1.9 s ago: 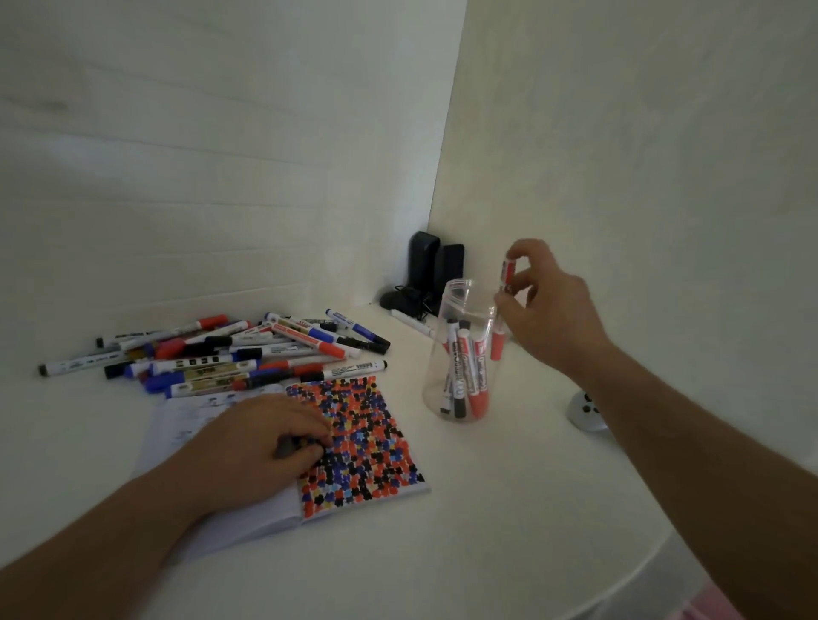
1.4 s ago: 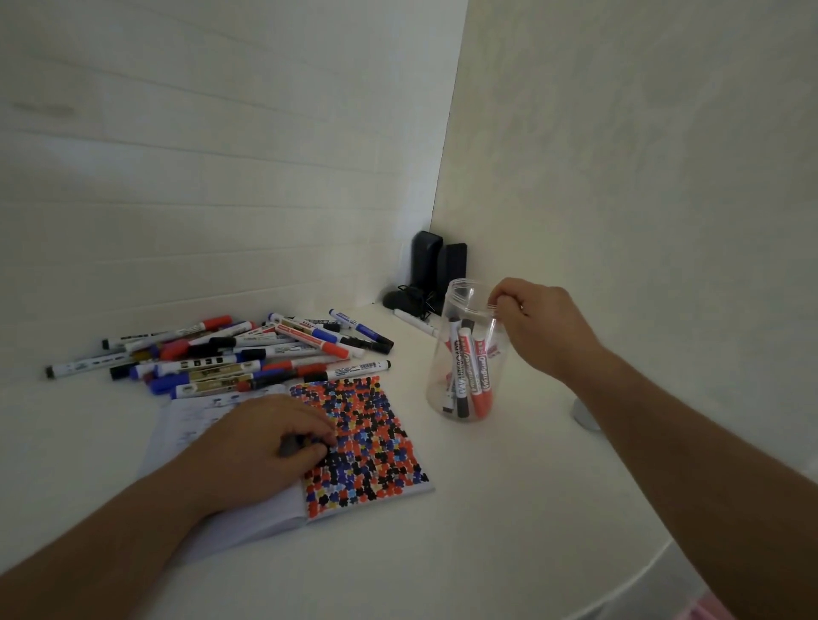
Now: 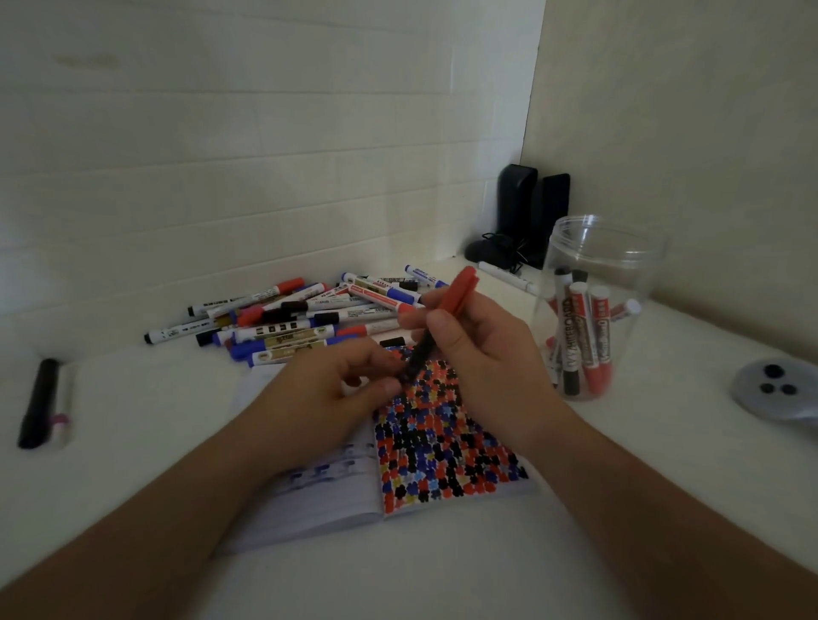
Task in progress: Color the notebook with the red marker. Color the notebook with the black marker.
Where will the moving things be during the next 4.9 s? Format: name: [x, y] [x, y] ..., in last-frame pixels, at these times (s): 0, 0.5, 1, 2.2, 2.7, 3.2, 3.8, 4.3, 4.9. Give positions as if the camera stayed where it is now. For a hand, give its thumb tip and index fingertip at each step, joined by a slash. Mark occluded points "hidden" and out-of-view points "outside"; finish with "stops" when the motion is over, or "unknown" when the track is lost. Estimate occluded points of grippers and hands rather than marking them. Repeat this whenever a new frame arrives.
dark gray marker with red end: [438, 326] [394, 383] [508, 318] [555, 427] [556, 425] [559, 424] [557, 425] [448, 340] [422, 361]
rounded red marker cap: [459, 290] [432, 349] [407, 404] [415, 441] [414, 442] [415, 440] [415, 441] [372, 365] [371, 369]
left hand: [395, 384]/[406, 377] [402, 392]/[391, 395] [400, 391]/[423, 380] [415, 447]/[434, 415] [414, 448]/[435, 414] [413, 447]/[434, 415] [413, 447]/[432, 411] [367, 371]/[385, 348] [370, 375]/[391, 351]
right hand: [436, 312]/[422, 295] [393, 399]/[395, 390] [508, 358]/[474, 302] [500, 440]/[540, 450] [504, 445]/[543, 453] [503, 443]/[543, 451] [505, 446]/[541, 453] [460, 318]/[431, 332] [454, 344]/[450, 354]

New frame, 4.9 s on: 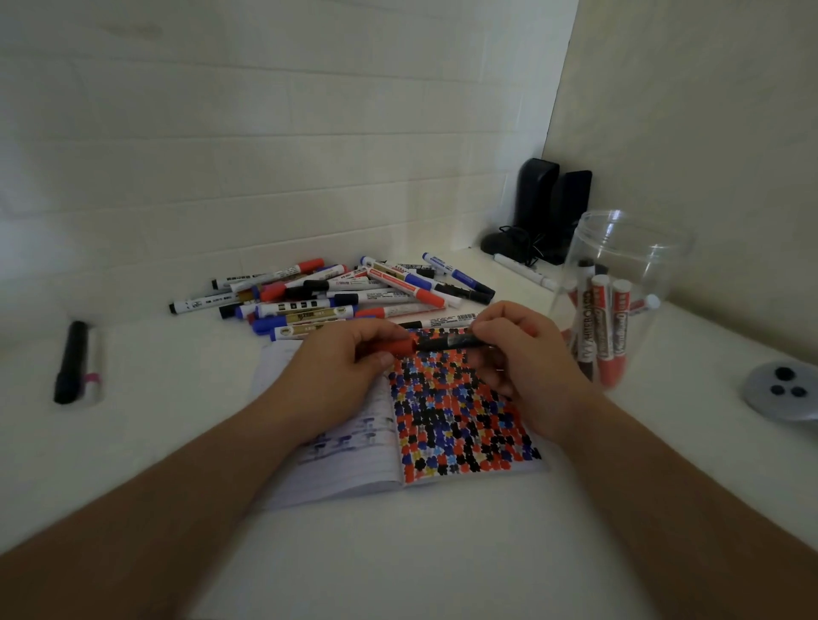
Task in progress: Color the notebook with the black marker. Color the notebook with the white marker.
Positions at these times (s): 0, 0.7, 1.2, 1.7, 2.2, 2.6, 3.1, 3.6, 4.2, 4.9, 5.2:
dark gray marker with red end: [445, 341] [430, 352] [191, 288] [34, 390] [44, 381] stops
rounded red marker cap: [395, 346] [385, 356] [215, 382] [33, 411] [46, 401] stops
white marker with black ends: [441, 322] [441, 322] [441, 322] [441, 322] [441, 322] [449, 319] [511, 323] [502, 331] [581, 383] [574, 404] [574, 404]
black marker cap: [412, 325] [412, 325] [412, 325] [412, 325] [412, 325] [426, 331] [448, 340] [437, 352] [455, 385] [456, 409] [455, 409]
left hand: [390, 354]/[413, 331] [395, 355]/[423, 325] [185, 314]/[184, 311] [55, 355]/[39, 367] [387, 321]/[392, 310] [425, 312]/[425, 304] [470, 344]/[463, 346] [480, 360]/[462, 341] [473, 394]/[499, 389] [486, 437]/[507, 414] [486, 437]/[505, 413]
right hand: [475, 329]/[471, 337] [428, 349]/[416, 339] [418, 356]/[411, 314] [394, 383]/[381, 348] [453, 346]/[445, 329] [460, 349]/[450, 348] [460, 316]/[478, 332] [462, 320]/[480, 338] [519, 418]/[549, 420] [520, 428]/[555, 432] [520, 430]/[554, 431]

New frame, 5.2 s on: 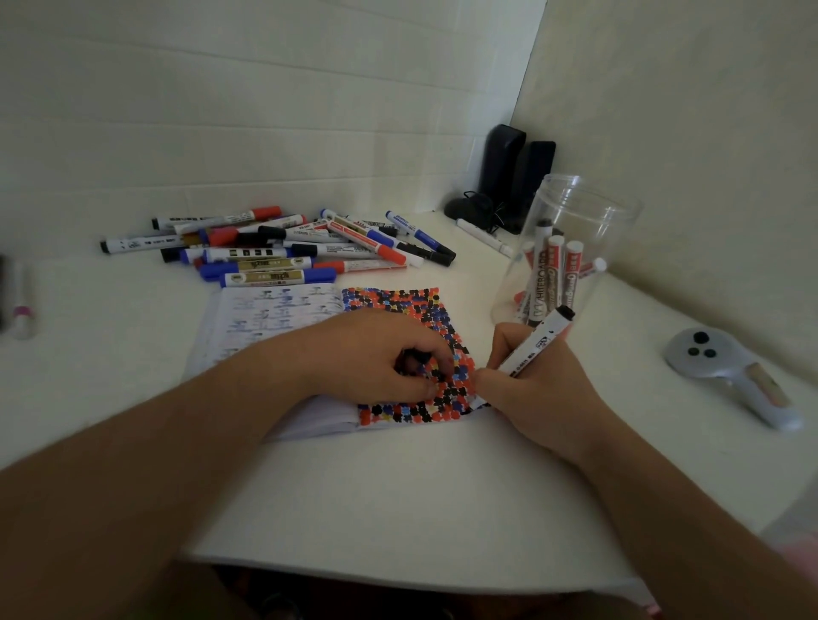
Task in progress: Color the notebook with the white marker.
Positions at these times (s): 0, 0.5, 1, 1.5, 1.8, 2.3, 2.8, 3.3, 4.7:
white marker with black ends: [524, 354] [524, 354] [528, 351] [536, 340] [507, 246] [474, 281] [456, 281] [478, 276] [595, 265]
black marker cap: [412, 360] [412, 360] [411, 360] [399, 302] [393, 270] [389, 279] [397, 285] [415, 290] hidden
left hand: [440, 386]/[459, 364] [441, 385]/[460, 364] [441, 386]/[459, 365] [425, 328]/[461, 323] [379, 269]/[399, 274] [379, 291]/[396, 277] [388, 295]/[404, 280] [415, 299]/[423, 286] [416, 319]/[424, 310]
right hand: [472, 378]/[503, 380] [473, 379]/[505, 382] [475, 376]/[507, 382] [475, 363]/[507, 368] [458, 249]/[465, 260] [457, 273]/[452, 281] [448, 275]/[439, 283] [425, 292]/[423, 285] [611, 209]/[603, 221]

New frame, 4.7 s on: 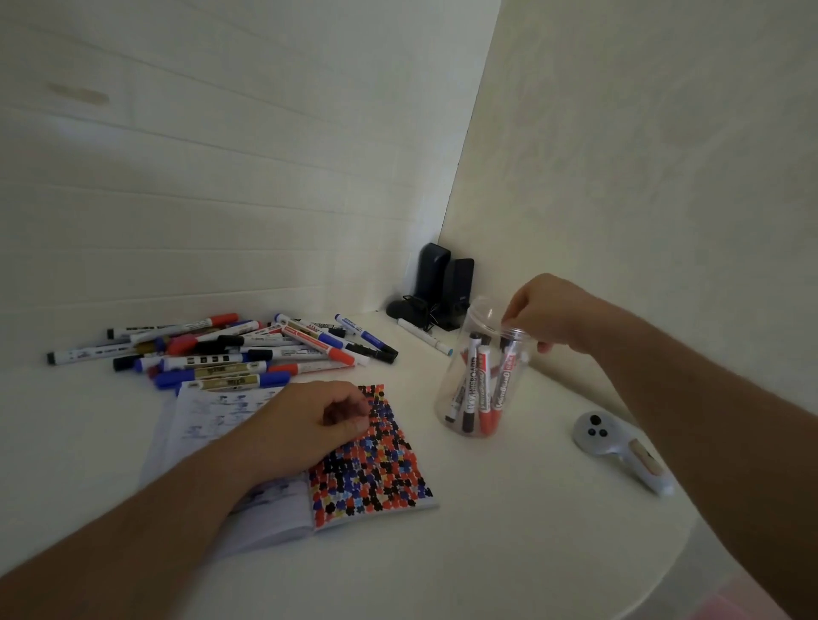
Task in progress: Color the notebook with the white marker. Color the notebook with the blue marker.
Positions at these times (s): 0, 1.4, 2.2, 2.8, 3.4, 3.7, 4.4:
white marker with blue ends: [234, 382] [364, 388] [401, 380] [401, 385] [475, 418] [479, 448] [468, 450]
blue marker cap: [274, 380] [376, 404] [361, 403] [348, 402] [371, 438] [382, 465] [381, 464]
left hand: [366, 419]/[372, 411] [357, 396]/[374, 380] [375, 399]/[372, 400] [378, 402]/[377, 403] [382, 449]/[388, 431] [388, 478]/[401, 452] [389, 476]/[401, 453]
right hand: [513, 324]/[508, 333] [388, 348]/[356, 364] [361, 372]/[377, 386] [364, 379]/[381, 390] [430, 442]/[442, 434] [433, 463]/[450, 466] [428, 466]/[457, 470]

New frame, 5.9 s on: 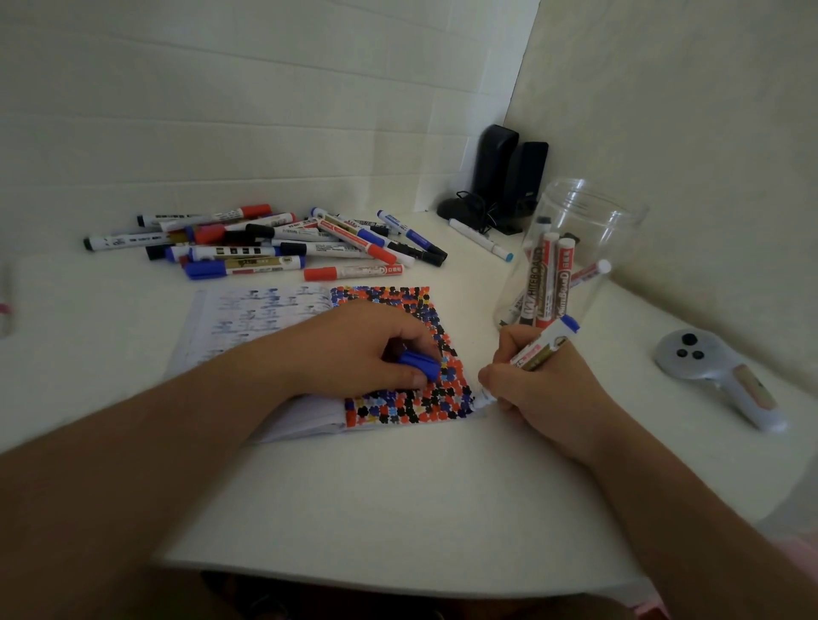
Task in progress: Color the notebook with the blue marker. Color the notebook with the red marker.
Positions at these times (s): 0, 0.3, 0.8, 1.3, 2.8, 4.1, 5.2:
white marker with blue ends: [529, 358] [500, 251] [448, 280] [423, 278] [573, 123] [588, 279] [588, 279]
blue marker cap: [419, 366] [383, 271] [361, 273] [372, 272] [489, 154] hidden hidden
slim white marker with red tip: [353, 272] [353, 272] [353, 272] [353, 272] [353, 272] [353, 272] [430, 262]
red marker cap: [320, 274] [320, 274] [320, 274] [320, 274] [320, 274] [320, 274] [378, 269]
left hand: [426, 377]/[444, 353] [376, 279]/[407, 256] [353, 279]/[368, 260] [363, 267]/[381, 260] [385, 275]/[409, 273] [277, 259]/[291, 249] [375, 256]/[385, 266]
right hand: [481, 376]/[511, 383] [457, 255]/[468, 251] [443, 274]/[440, 275] [432, 272]/[421, 269] [587, 99]/[611, 108] [396, 257]/[393, 275] [415, 239]/[399, 243]

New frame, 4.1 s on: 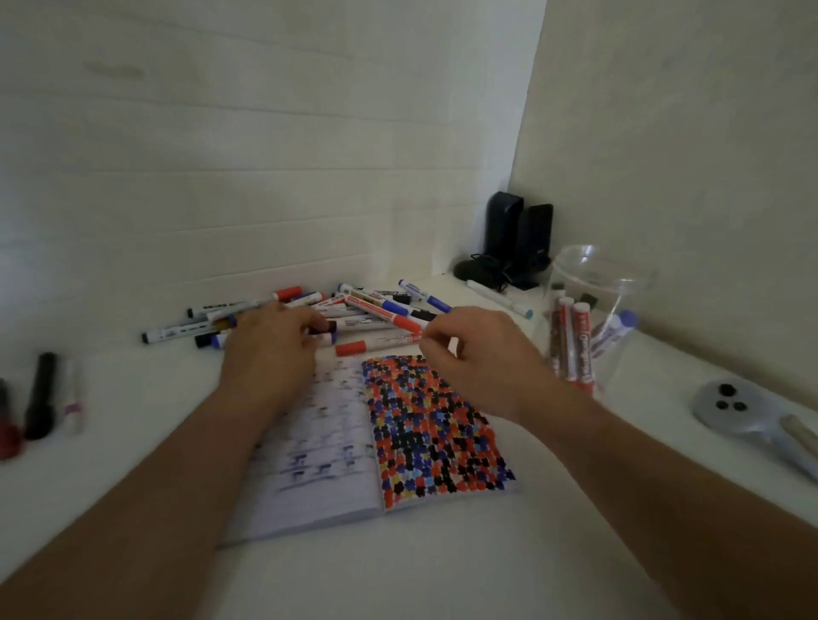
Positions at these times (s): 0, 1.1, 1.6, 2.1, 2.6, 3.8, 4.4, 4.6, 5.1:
slim white marker with red tip: [380, 344] [465, 334] [469, 343] [472, 352] [535, 336] [559, 432] stops
red marker cap: [350, 348] [409, 343] [411, 359] [413, 377] [405, 370] [456, 448] stops
left hand: [312, 339]/[324, 329] [403, 334]/[413, 342] [442, 360]/[430, 352] [453, 374]/[438, 361] [417, 380]/[416, 357] [464, 461]/[480, 436] stops
right hand: [423, 334]/[421, 350] [439, 316]/[424, 320] [424, 331]/[439, 353] [427, 346]/[445, 365] [480, 324]/[498, 342] [514, 445]/[543, 444] [517, 446]/[548, 443] stops

